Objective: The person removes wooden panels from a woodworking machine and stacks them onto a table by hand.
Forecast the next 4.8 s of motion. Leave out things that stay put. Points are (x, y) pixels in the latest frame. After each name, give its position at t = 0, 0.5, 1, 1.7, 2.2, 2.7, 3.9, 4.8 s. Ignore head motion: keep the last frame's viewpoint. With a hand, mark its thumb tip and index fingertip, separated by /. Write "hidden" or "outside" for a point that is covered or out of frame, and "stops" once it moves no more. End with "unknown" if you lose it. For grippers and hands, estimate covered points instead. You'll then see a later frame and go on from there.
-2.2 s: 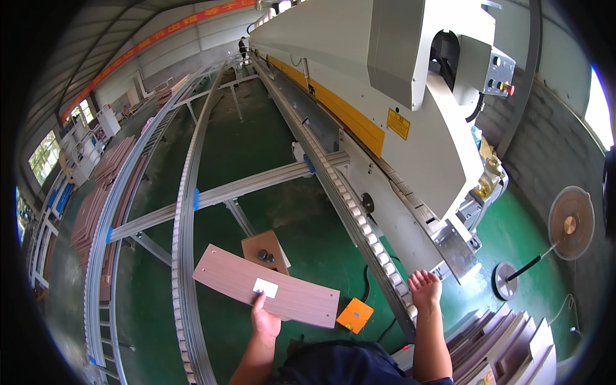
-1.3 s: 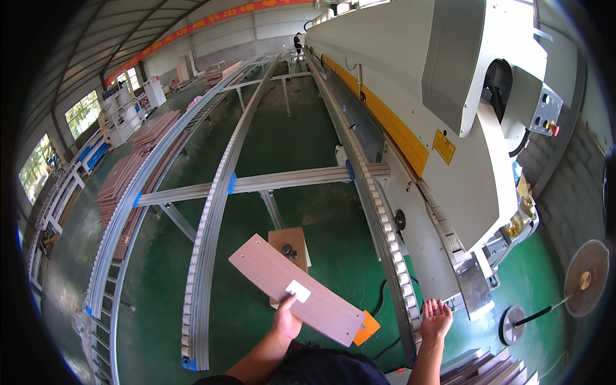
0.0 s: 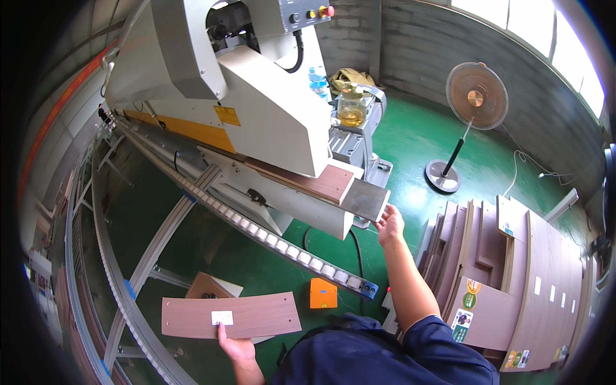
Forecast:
short brown wooden panel with white label: (227, 317) (228, 314) (242, 312) (421, 373) outside (564, 325) (571, 308) (573, 307)
short brown wooden panel with white label: (303, 177) (339, 185) (400, 208) hidden hidden hidden (579, 313) hidden
left hand: (219, 325)/(224, 312) (217, 323)/(226, 311) (227, 318)/(239, 308) (398, 370)/(415, 354) (528, 382)/(528, 383) (568, 311)/(563, 308) (563, 318)/(564, 298) unknown
right hand: (389, 205)/(382, 205) (382, 205)/(384, 207) (449, 230)/(450, 227) unknown

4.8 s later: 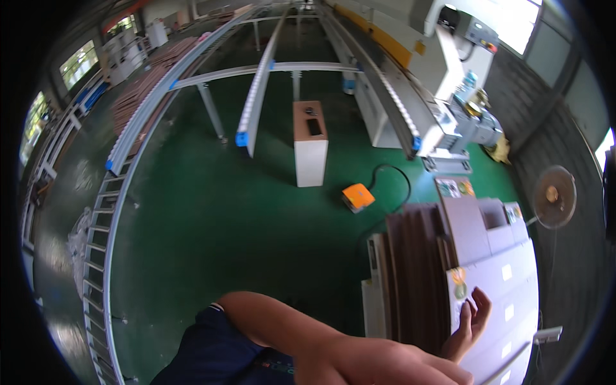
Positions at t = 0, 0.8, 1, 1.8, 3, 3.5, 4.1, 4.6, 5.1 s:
long narrow brown wooden panel: hidden hidden hidden (443, 134) (476, 173) (486, 218) outside hidden hidden
left hand: outside (317, 51)/(325, 51) (315, 70)/(320, 73) (277, 202)/(276, 203) (313, 168)/(313, 172) (349, 179)/(348, 183) (323, 248)/(325, 247) (346, 339)/(345, 335) outside
right hand: (470, 307)/(481, 293) (439, 106)/(439, 107) (458, 128)/(457, 132) (461, 141)/(458, 150) (504, 196)/(506, 196) (453, 292)/(460, 299) outside unknown

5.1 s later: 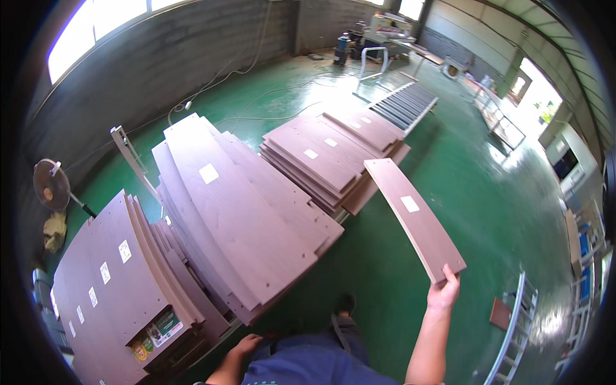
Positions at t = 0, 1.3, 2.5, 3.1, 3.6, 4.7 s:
long narrow brown wooden panel: (411, 206) (317, 156) hidden hidden hidden hidden
left hand: (263, 339)/(261, 340) (324, 359)/(326, 359) outside outside outside outside
right hand: (448, 266)/(452, 257) (360, 253)/(359, 256) unknown

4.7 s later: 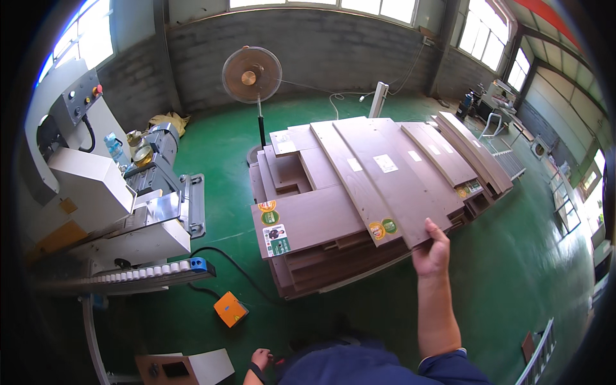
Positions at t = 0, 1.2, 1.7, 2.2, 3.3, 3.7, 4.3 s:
long brown wooden panel with white label: (387, 168) (320, 175) (317, 172) (311, 174) stops
left hand: (267, 351)/(268, 351) (269, 357)/(271, 358) (274, 370)/(276, 371) (268, 369)/(271, 369) outside (265, 374)/(270, 374) (273, 380)/(280, 383)
right hand: (427, 220)/(422, 214) (312, 231)/(316, 211) (322, 219)/(325, 199) (328, 213)/(330, 195) (192, 230)/(188, 222) (196, 189)/(203, 193) (181, 194)/(191, 203)

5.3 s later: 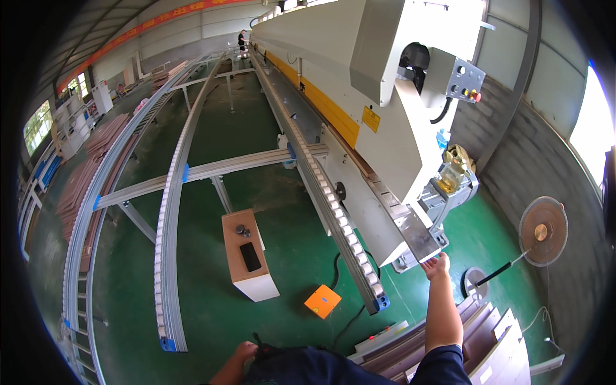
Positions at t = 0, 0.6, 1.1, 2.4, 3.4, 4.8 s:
narrow brown wooden panel with white label: hidden (386, 190) (386, 190) outside hidden hidden
left hand: (257, 347)/(255, 352) (257, 353)/(256, 349) (254, 351)/(251, 349) (275, 338)/(272, 339) outside/(286, 384) (295, 379)/(293, 378)

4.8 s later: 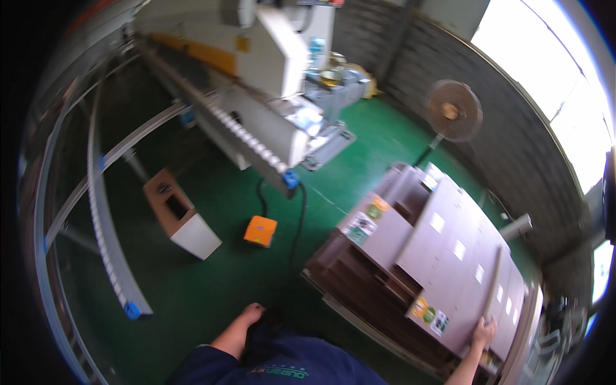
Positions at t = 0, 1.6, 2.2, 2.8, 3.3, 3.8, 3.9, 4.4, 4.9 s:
narrow brown wooden panel with white label: hidden (293, 118) (318, 121) (388, 126) (486, 241) (491, 273) stops
left hand: (264, 309)/(263, 311) (231, 334)/(232, 336) (230, 323)/(232, 326) (213, 304)/(213, 307) (219, 285)/(219, 288) (232, 287)/(231, 291) (239, 286)/(238, 292) (238, 287)/(239, 292) (242, 292)/(243, 294)
right hand: (483, 321)/(494, 317) (335, 128)/(337, 144) (363, 139)/(361, 142) (443, 164)/(439, 163) (481, 304)/(483, 299) (468, 325)/(467, 325) (471, 339)/(476, 343) (467, 301)/(476, 300) (468, 301)/(477, 300)

